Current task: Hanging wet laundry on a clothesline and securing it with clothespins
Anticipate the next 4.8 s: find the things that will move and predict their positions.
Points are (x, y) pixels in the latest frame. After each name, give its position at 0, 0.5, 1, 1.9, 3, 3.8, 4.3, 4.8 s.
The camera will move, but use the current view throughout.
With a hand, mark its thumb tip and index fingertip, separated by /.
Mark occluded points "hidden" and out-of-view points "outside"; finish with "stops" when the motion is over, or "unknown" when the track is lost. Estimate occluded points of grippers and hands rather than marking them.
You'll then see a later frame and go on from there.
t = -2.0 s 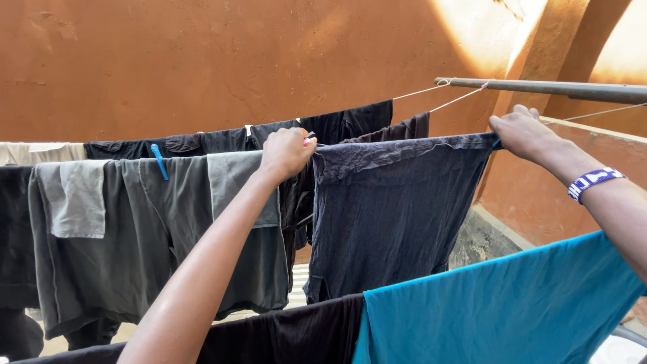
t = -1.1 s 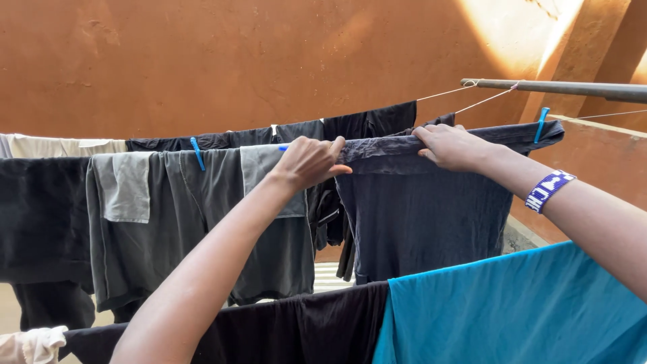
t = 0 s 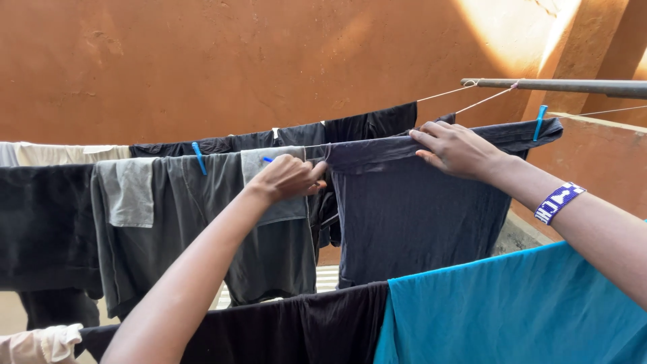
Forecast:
handful of colourful clothespins: (269, 160) (280, 145) (326, 133) (328, 143) (323, 149) stops
left hand: (322, 182)/(314, 168) (320, 162)/(334, 155) (336, 132)/(324, 123) (333, 144)/(331, 147) (328, 151)/(326, 149) (332, 150)/(332, 146) (328, 147)/(327, 146) (328, 151)/(332, 154)
right hand: (415, 153)/(412, 136) (417, 147)/(417, 139) (425, 154)/(430, 124) (409, 151)/(406, 140) (328, 149)/(329, 146) (345, 123)/(352, 136) (342, 128)/(351, 137) (336, 140)/(349, 144)

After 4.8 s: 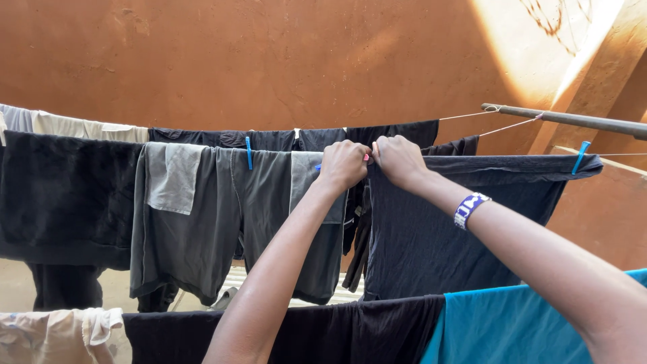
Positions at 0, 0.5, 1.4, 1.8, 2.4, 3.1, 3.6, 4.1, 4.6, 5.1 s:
dark navy T-shirt: (460, 224) (459, 225) (514, 245) hidden hidden hidden hidden hidden hidden hidden
handful of colourful clothespins: (364, 158) (360, 160) (333, 225) hidden hidden hidden hidden hidden hidden hidden
left hand: (365, 158)/(368, 161) (363, 160)/(365, 164) (367, 143)/(379, 162) outside unknown
right hand: (374, 148)/(384, 153) (372, 157)/(380, 156) (555, 274)/(525, 256) unknown

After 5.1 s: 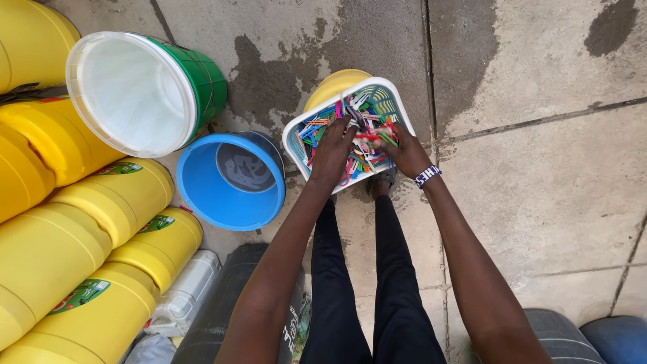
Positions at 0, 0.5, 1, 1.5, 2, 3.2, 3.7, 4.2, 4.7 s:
handful of colourful clothespins: hidden hidden (360, 172) (365, 179) (390, 145) (361, 173) (362, 172) (358, 153) (332, 157)
left hand: (347, 143)/(355, 130) (342, 152)/(356, 137) (333, 149)/(373, 146) (353, 153)/(364, 139) (298, 156)/(308, 143) (351, 152)/(371, 150) (349, 158)/(364, 159) (347, 150)/(361, 156) (316, 138)/(334, 160)
right hand: (373, 142)/(381, 134) (377, 135)/(374, 139) (372, 161)/(369, 166) (368, 175)/(363, 179) (385, 138)/(382, 150) (374, 160)/(375, 159) (369, 165)/(371, 160) (365, 154)/(358, 130) (386, 111)/(374, 96)

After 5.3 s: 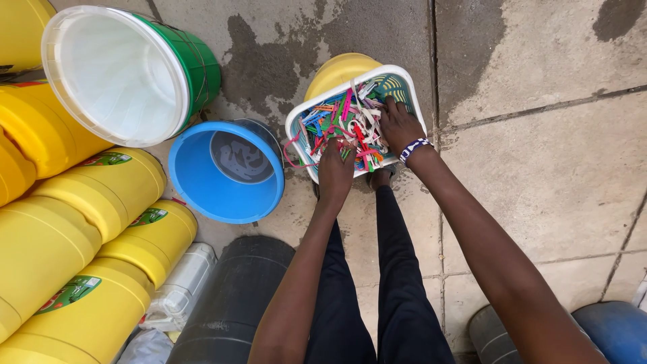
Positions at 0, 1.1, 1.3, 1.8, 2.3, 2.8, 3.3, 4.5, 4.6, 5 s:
handful of colourful clothespins: (342, 152) (336, 143) (349, 152) (353, 157) (357, 167) (343, 160) (331, 164) outside hidden hidden
dark blue clothespin: hidden (393, 153) (390, 157) (373, 163) (353, 159) (334, 139) (318, 136) outside outside hidden
white string: (366, 121) (407, 138) (406, 146) (400, 148) (391, 160) (376, 162) (395, 137) hidden hidden hidden
left hand: (354, 142)/(345, 144) (337, 137)/(340, 136) (356, 145)/(363, 148) (367, 132)/(370, 133) (345, 140)/(358, 138) (341, 140)/(351, 143) (318, 140)/(327, 147) unknown
right hand: (386, 125)/(383, 113) (410, 143)/(414, 136) (406, 150)/(411, 143) (387, 154)/(388, 152) (377, 154)/(374, 151) (353, 155)/(362, 156) (389, 142)/(396, 142) unknown

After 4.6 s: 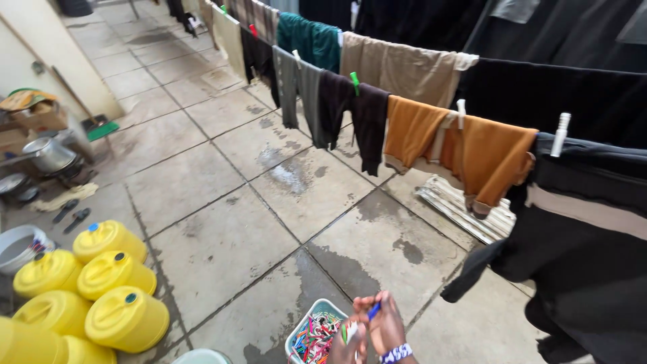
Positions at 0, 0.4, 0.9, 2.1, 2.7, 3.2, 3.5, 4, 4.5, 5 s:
handful of colourful clothespins: (350, 332) (378, 303) (399, 317) (479, 359) outside outside outside (353, 337) (328, 334) (338, 310)
dark blue clothespin: (373, 311) (401, 312) (442, 313) outside outside outside outside (384, 333) (346, 322) (393, 265)
green clothespin: (344, 333) (365, 300) (387, 312) (469, 351) outside outside outside (344, 336) (317, 332) (324, 303)
left hand: (363, 321)/(370, 311) (381, 288)/(381, 279) (404, 299)/(401, 298) outside/(498, 358) outside outside outside (365, 317)/(366, 338) (338, 311)/(340, 320) (337, 281)/(339, 281)
right hand: (386, 294)/(377, 303) (412, 300)/(397, 301) (440, 315)/(424, 315) outside outside outside outside (389, 335)/(382, 326) (354, 319)/(341, 318) (398, 258)/(388, 264)

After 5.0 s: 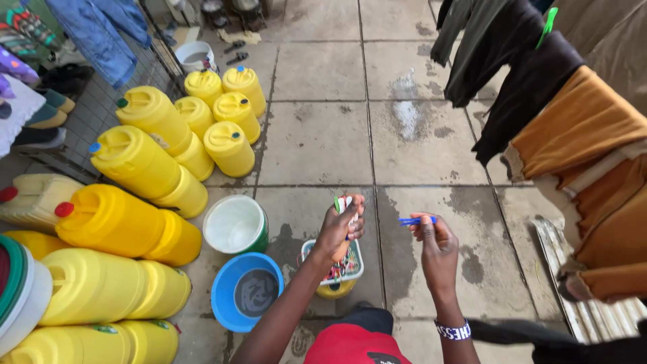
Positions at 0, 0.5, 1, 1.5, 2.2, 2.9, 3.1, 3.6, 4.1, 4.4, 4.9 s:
handful of colourful clothespins: (344, 217) (340, 129) (327, 56) (277, 3) outside outside outside outside outside outside outside
dark blue clothespin: (417, 220) (374, 99) (334, 17) outside outside outside outside outside hidden hidden hidden
green clothespin: (337, 204) (331, 120) hidden hidden outside outside outside outside outside outside outside
left hand: (359, 196)/(361, 199) (341, 105)/(348, 120) (312, 39)/(329, 53) outside outside outside outside outside outside outside outside
right hand: (426, 217)/(413, 216) (379, 93)/(371, 100) (337, 10)/(329, 19) outside outside outside outside outside outside outside outside

